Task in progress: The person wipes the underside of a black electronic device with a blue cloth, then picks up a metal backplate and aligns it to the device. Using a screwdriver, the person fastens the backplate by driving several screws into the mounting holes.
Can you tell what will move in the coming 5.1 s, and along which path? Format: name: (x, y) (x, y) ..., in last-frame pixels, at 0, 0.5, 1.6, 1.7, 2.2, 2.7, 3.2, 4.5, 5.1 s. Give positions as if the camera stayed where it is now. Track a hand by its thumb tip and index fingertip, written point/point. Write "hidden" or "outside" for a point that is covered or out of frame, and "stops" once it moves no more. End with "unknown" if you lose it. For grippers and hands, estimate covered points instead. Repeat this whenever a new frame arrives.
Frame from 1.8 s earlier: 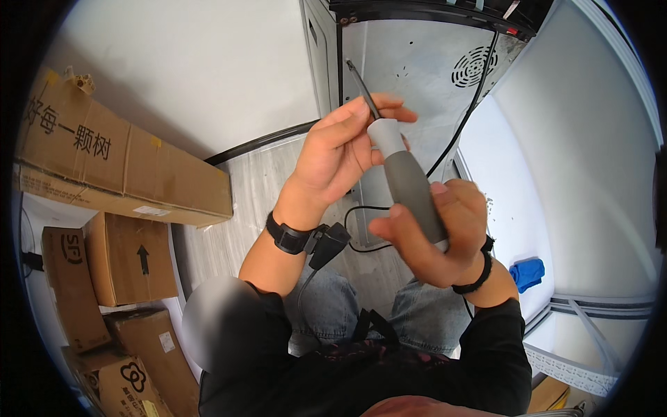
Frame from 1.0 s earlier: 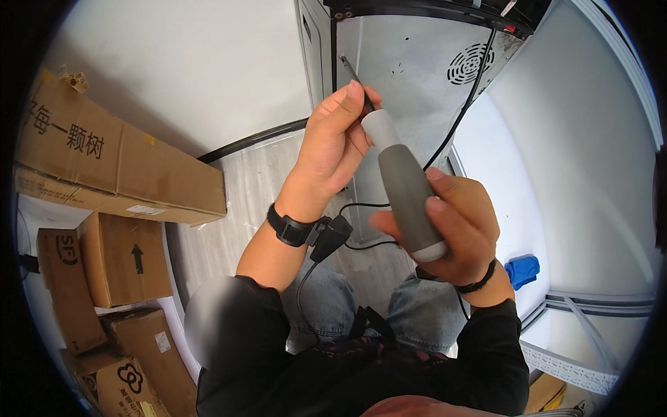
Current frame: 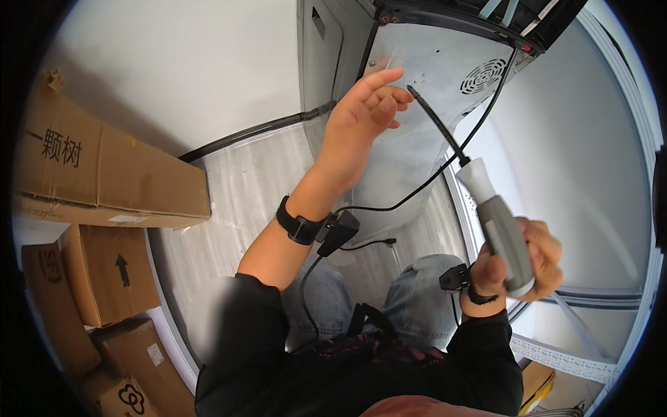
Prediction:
gray-handled screwdriver: (476, 181) (543, 189) (487, 224) (486, 225) (489, 213) (493, 187) (514, 174) (520, 156) (519, 150)
small metal screw: hidden hidden (456, 185) (458, 185) (469, 182) (465, 159) (478, 143) (473, 87) (470, 84)
left hand: (392, 95)/(400, 75) (464, 198)/(464, 201) (453, 186)/(452, 186) (455, 185)/(455, 188) (464, 180)/(467, 181) (465, 156)/(470, 158) (484, 142)/(489, 144) (487, 94)/(491, 95) (486, 93)/(490, 93)
right hand: (479, 277)/(531, 253) (578, 207)/(572, 205) (505, 234)/(503, 233) (505, 235)/(502, 234) (508, 223)/(507, 220) (513, 199)/(513, 193) (536, 190)/(535, 183) (518, 189)/(534, 188) (516, 183)/(533, 180)

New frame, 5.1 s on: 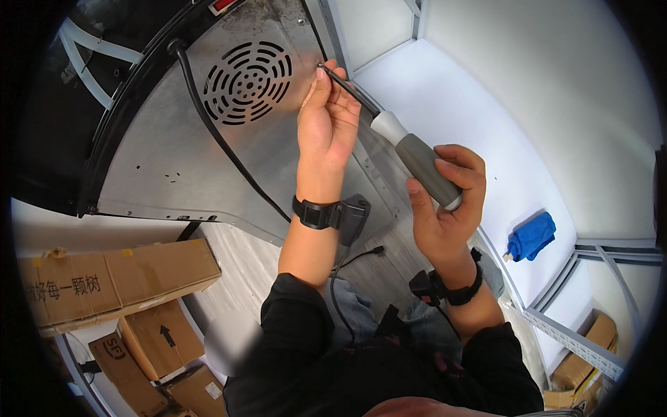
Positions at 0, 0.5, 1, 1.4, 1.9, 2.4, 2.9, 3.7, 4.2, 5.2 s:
gray-handled screwdriver: (391, 128) (386, 128) (390, 125) (392, 124) (390, 121) (391, 120) (388, 117) (415, 132) (472, 126) (462, 127)
left hand: (319, 72)/(330, 64) (346, 91)/(373, 81) (368, 104)/(395, 102) (367, 105)/(390, 105) (359, 105)/(386, 99) (378, 107)/(393, 89) (380, 114)/(383, 86) (398, 126)/(408, 112) (465, 138)/(464, 122) (417, 132)/(420, 137)
right hand: (412, 182)/(441, 165) (400, 188)/(437, 156) (411, 184)/(433, 155) (415, 178)/(434, 151) (417, 178)/(442, 143) (413, 174)/(440, 141) (404, 183)/(439, 138) (451, 177)/(478, 160) (481, 153)/(484, 142) (474, 149)/(476, 137)

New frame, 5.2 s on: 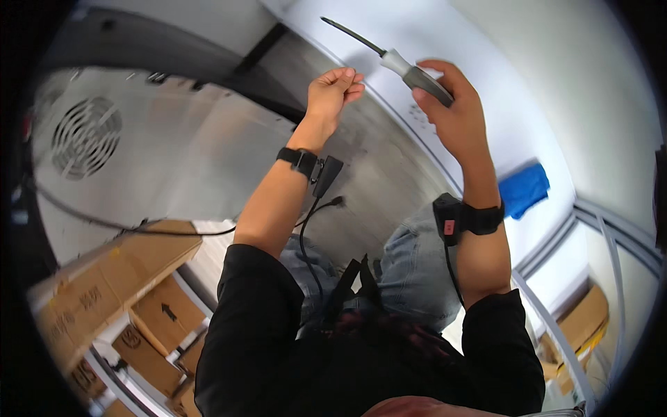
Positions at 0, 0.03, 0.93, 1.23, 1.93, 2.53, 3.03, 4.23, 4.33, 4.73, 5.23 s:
gray-handled screwdriver: (394, 62) (382, 64) (307, 126) (300, 124) (263, 130) (255, 129) (244, 129) (238, 135) (237, 134) (242, 133) (232, 134)
small metal screw: (353, 71) (335, 67) (220, 115) (221, 111) (198, 74) (200, 72) (163, 107) (161, 111) (151, 121) (161, 111) (154, 117)
left hand: (349, 71)/(355, 74) (331, 67)/(339, 70) (210, 114)/(224, 112) (214, 109)/(226, 107) (200, 82)/(211, 71) (199, 80)/(211, 70) (209, 91)/(226, 78) (229, 120)/(255, 93) (233, 111)/(258, 89) (233, 115)/(253, 92) (223, 120)/(240, 86)
right hand: (414, 92)/(419, 73) (406, 93)/(410, 72) (341, 146)/(332, 118) (342, 147)/(324, 121) (306, 170)/(294, 143) (299, 172)/(287, 141) (274, 184)/(263, 159) (268, 186)/(279, 149) (260, 195)/(267, 159) (265, 183)/(274, 143) (256, 192)/(277, 144)

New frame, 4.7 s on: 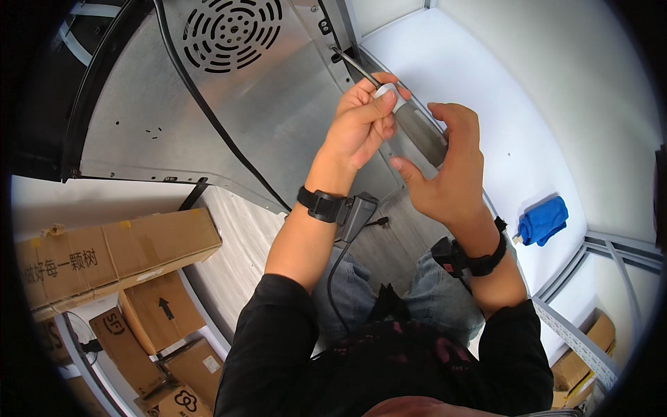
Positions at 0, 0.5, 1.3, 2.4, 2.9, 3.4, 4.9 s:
gray-handled screwdriver: (392, 99) (389, 96) (388, 92) (489, 113) (523, 120) (507, 122) (392, 211)
small metal screw: hidden hidden hidden hidden (451, 146) (444, 117) (276, 183)
left hand: (383, 85)/(395, 76) (376, 84)/(389, 67) (372, 83)/(389, 63) (491, 104)/(493, 106) (451, 149)/(450, 142) (440, 116)/(445, 118) (263, 184)/(277, 180)
right hand: (409, 142)/(435, 108) (412, 141)/(442, 108) (406, 147)/(444, 112) (501, 143)/(510, 126) (530, 150)/(535, 136) (519, 152)/(523, 133) (432, 246)/(425, 207)

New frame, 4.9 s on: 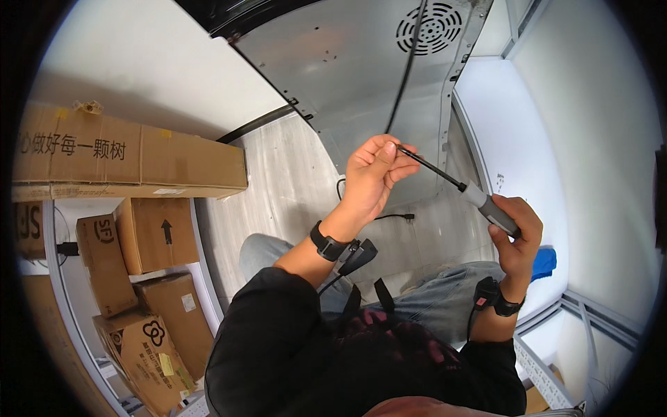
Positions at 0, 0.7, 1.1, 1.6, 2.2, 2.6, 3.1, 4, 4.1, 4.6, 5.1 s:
gray-handled screwdriver: (473, 194) (354, 179) (335, 166) (333, 162) (324, 160) (318, 157) (316, 163) (321, 154) (320, 155) (311, 159) (324, 160)
small metal screw: (397, 146) (311, 114) (299, 91) (302, 88) (288, 93) (275, 96) (279, 95) (280, 92) (277, 95) (278, 95) (282, 99)
left hand: (386, 143)/(398, 144) (303, 114)/(318, 113) (295, 97)/(309, 91) (297, 92)/(311, 88) (301, 109)/(318, 107) (302, 104)/(311, 109) (303, 112)/(311, 118) (301, 112)/(313, 113) (302, 110)/(312, 112) (298, 110)/(311, 113) (306, 108)/(316, 119)
right hand: (490, 225)/(496, 197) (362, 220)/(378, 200) (339, 209)/(355, 190) (335, 207)/(352, 188) (323, 214)/(346, 196) (322, 213)/(333, 196) (317, 213)/(334, 189) (320, 211)/(346, 188) (315, 213)/(343, 187) (299, 218)/(324, 182) (322, 213)/(349, 191)

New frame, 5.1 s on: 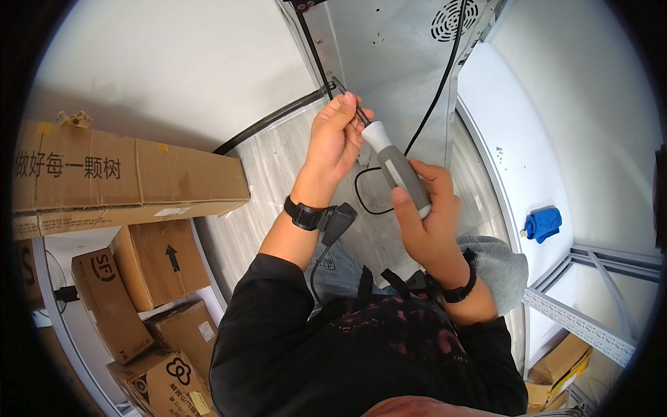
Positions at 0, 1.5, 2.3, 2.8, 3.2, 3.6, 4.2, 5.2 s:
gray-handled screwdriver: (378, 139) (526, 190) (527, 184) (499, 164) (486, 157) (472, 154) (453, 143) (453, 135)
small metal screw: hidden (492, 147) (496, 135) (474, 123) (455, 120) (436, 125) (427, 106) (429, 95)
left hand: (345, 91)/(356, 102) (492, 150)/(490, 145) (495, 134)/(494, 134) (471, 121)/(475, 120) (451, 118)/(455, 116) (434, 123)/(437, 121) (426, 105)/(426, 104) (426, 96)/(429, 96)
right hand: (392, 191)/(412, 165) (529, 204)/(528, 202) (529, 199)/(529, 195) (506, 180)/(507, 170) (496, 172)/(497, 162) (483, 169)/(487, 159) (460, 160)/(462, 151) (458, 152)/(460, 147)

